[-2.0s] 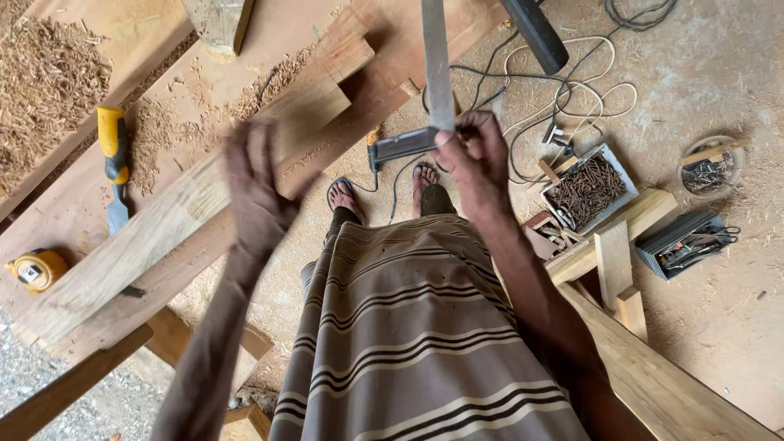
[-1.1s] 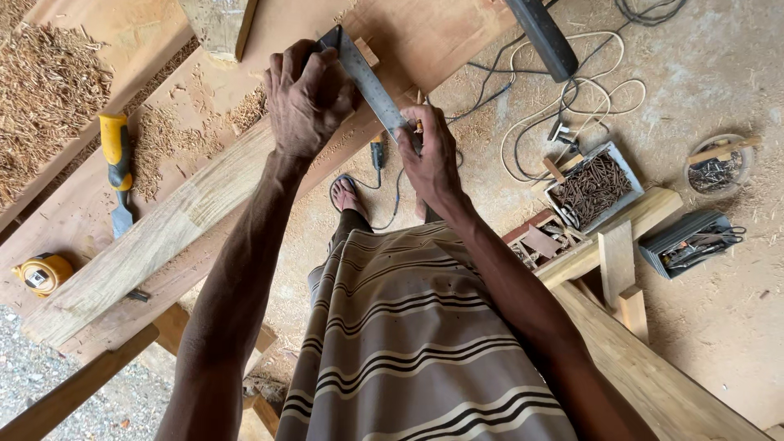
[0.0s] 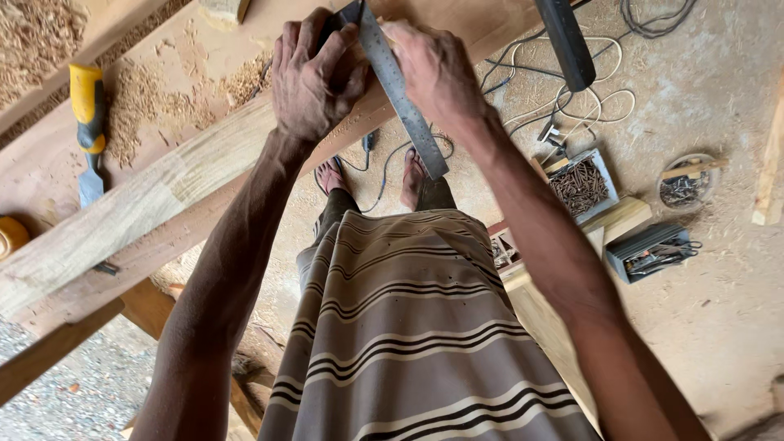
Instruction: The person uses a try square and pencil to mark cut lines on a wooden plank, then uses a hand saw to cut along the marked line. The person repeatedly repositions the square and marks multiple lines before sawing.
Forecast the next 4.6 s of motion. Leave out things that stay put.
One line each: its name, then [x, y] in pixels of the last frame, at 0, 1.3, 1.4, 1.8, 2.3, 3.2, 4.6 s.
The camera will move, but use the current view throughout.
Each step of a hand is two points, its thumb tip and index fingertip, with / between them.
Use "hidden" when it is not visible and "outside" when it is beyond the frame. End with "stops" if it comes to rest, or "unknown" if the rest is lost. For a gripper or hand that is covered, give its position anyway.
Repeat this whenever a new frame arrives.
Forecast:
metal try square with black handle: [390, 76] [486, 27] [481, 34] [400, 70] [381, 79] [389, 73] outside
long pale wooden plank with tapered end: [172, 184] [168, 202] [169, 204] [152, 200] [170, 196] [173, 194] [155, 193]
left hand: [357, 74]/[348, 30] [194, 202]/[191, 158] [196, 201]/[187, 159] [271, 184]/[218, 118] [386, 94]/[363, 35] [392, 84]/[370, 20] outside
right hand: [409, 50]/[397, 41] [497, 99]/[491, 98] [496, 97]/[490, 93] [427, 125]/[418, 118] [407, 125]/[401, 113] [413, 113]/[407, 102] [382, 39]/[384, 26]

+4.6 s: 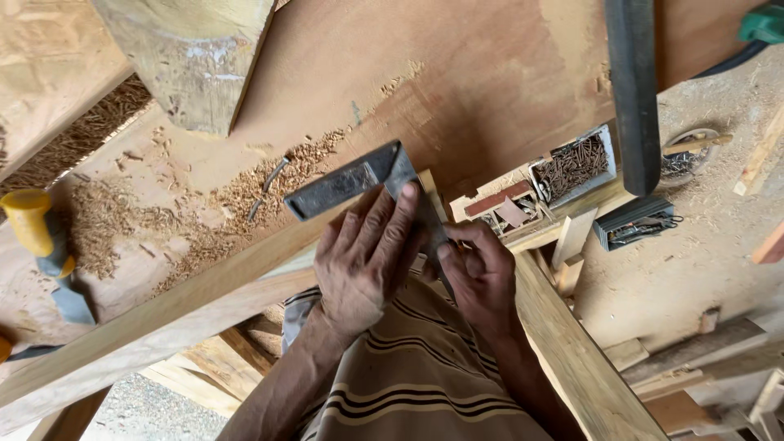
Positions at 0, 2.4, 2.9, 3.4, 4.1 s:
metal try square with black handle: [399, 176] hidden [137, 342] stops
long pale wooden plank with tapered end: [208, 294] [192, 294] [192, 294] [186, 308] [244, 405]
short yellow pencil: hidden [545, 288] [469, 290] [430, 292] [432, 261]
right hand: [441, 250]/[442, 232] [544, 295]/[548, 282] [463, 299]/[469, 287] [424, 302]/[431, 294] [434, 274]/[429, 241]

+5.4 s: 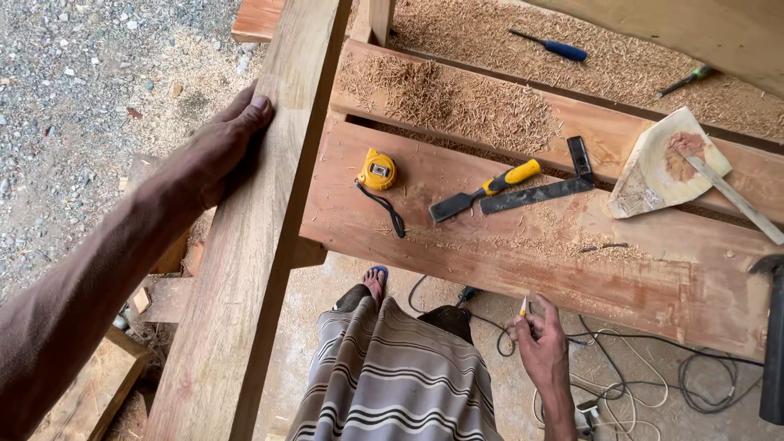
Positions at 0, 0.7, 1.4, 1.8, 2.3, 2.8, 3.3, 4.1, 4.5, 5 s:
long pale wooden plank with tapered end: [263, 196] [269, 178] [242, 255] [219, 247] [175, 253] [170, 254] [122, 254] [90, 249] [21, 249] [41, 282]
short yellow pencil: [523, 310] [510, 311] [438, 269] [385, 281] [374, 303] [343, 299] [326, 309] [276, 261] [222, 258] [222, 249]
left hand: [262, 104]/[254, 88] [290, 59]/[284, 40] [253, 188]/[223, 137] [240, 319]/[188, 259] [203, 283]/[167, 261] [190, 268]/[166, 289] [137, 271]/[118, 293] [118, 291]/[75, 280] [75, 347]/[52, 342] [146, 264]/[141, 271]
right hand: [519, 320]/[534, 295] [505, 321]/[520, 297] [430, 278]/[437, 249] [387, 296]/[385, 264] [374, 313]/[373, 283] [344, 313]/[342, 278] [326, 323]/[322, 288] [285, 274]/[280, 258] [234, 262]/[231, 254] [229, 253]/[227, 253]

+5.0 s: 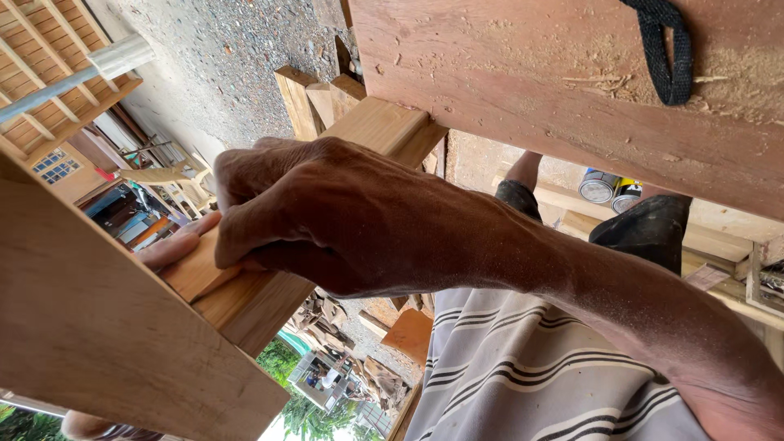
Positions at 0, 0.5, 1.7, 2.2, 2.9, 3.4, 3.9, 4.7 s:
long pale wooden plank with tapered end: [98, 325] [72, 273] [137, 195] [178, 71] outside outside outside outside
left hand: [162, 293]/[199, 251] [121, 310]/[181, 218] [140, 335]/[200, 245] [209, 250]/[225, 191] [115, 248]/[58, 85] [22, 300]/outside outside outside
right hand: [236, 281]/[238, 274] [316, 308]/[307, 306] [322, 269]/[296, 268] [389, 238]/[371, 235] [224, 419]/[276, 284] [169, 433]/[230, 352] outside outside

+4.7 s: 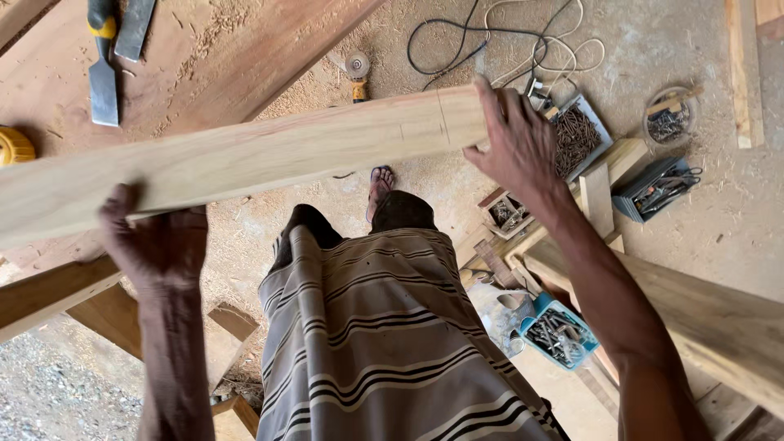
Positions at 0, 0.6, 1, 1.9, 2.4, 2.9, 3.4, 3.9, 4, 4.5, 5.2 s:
metal try square with black handle: [135, 27] [135, 27] [135, 27] outside outside outside outside outside outside outside outside
long pale wooden plank with tapered end: [227, 162] [248, 99] [246, 61] [258, 24] stops
left hand: [114, 191]/[129, 181] [230, 129]/[250, 138] [249, 74]/[270, 98] outside outside outside outside outside outside outside [363, 20]/outside
right hand: [470, 154]/[489, 81] outside outside outside outside/[406, 15] outside/[431, 20] outside outside outside outside [458, 18]/outside

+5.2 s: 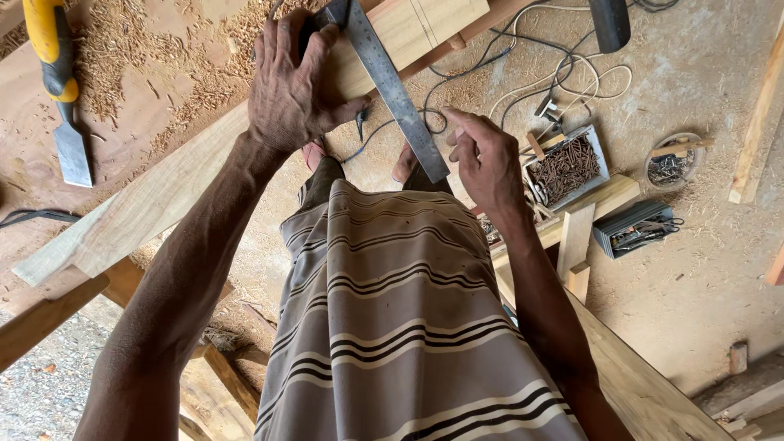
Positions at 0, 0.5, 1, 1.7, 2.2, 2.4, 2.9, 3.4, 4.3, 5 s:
metal try square with black handle: [386, 78] [387, 81] [385, 77] [450, 25] [487, 50] [428, 34] [392, 69] [395, 65] [395, 69] [431, 39]
long pale wooden plank with tapered end: [239, 141] [239, 141] [239, 141] [225, 156] [225, 154] [224, 137] [267, 154] stops
short yellow pencil: hidden [439, 75] hidden hidden hidden hidden hidden [464, 87] hidden [471, 46]
left hand: [363, 109]/[327, 33] [362, 107]/[329, 31] [361, 102]/[334, 28] [317, 129]/[298, 58] [319, 134]/[289, 75] [357, 113]/[280, 2] [371, 101]/[355, 26] [373, 103]/[362, 31] [369, 107]/[362, 39] [398, 83]/[400, 5]
right hand: [461, 132]/[445, 106] [442, 84]/[438, 63] [390, 35]/[376, 10] [468, 91]/[458, 102] [492, 120]/[483, 128] [453, 101]/[446, 113] [467, 121]/[460, 118] [466, 98]/[472, 77] [448, 129]/[438, 106] [477, 58]/[476, 33]

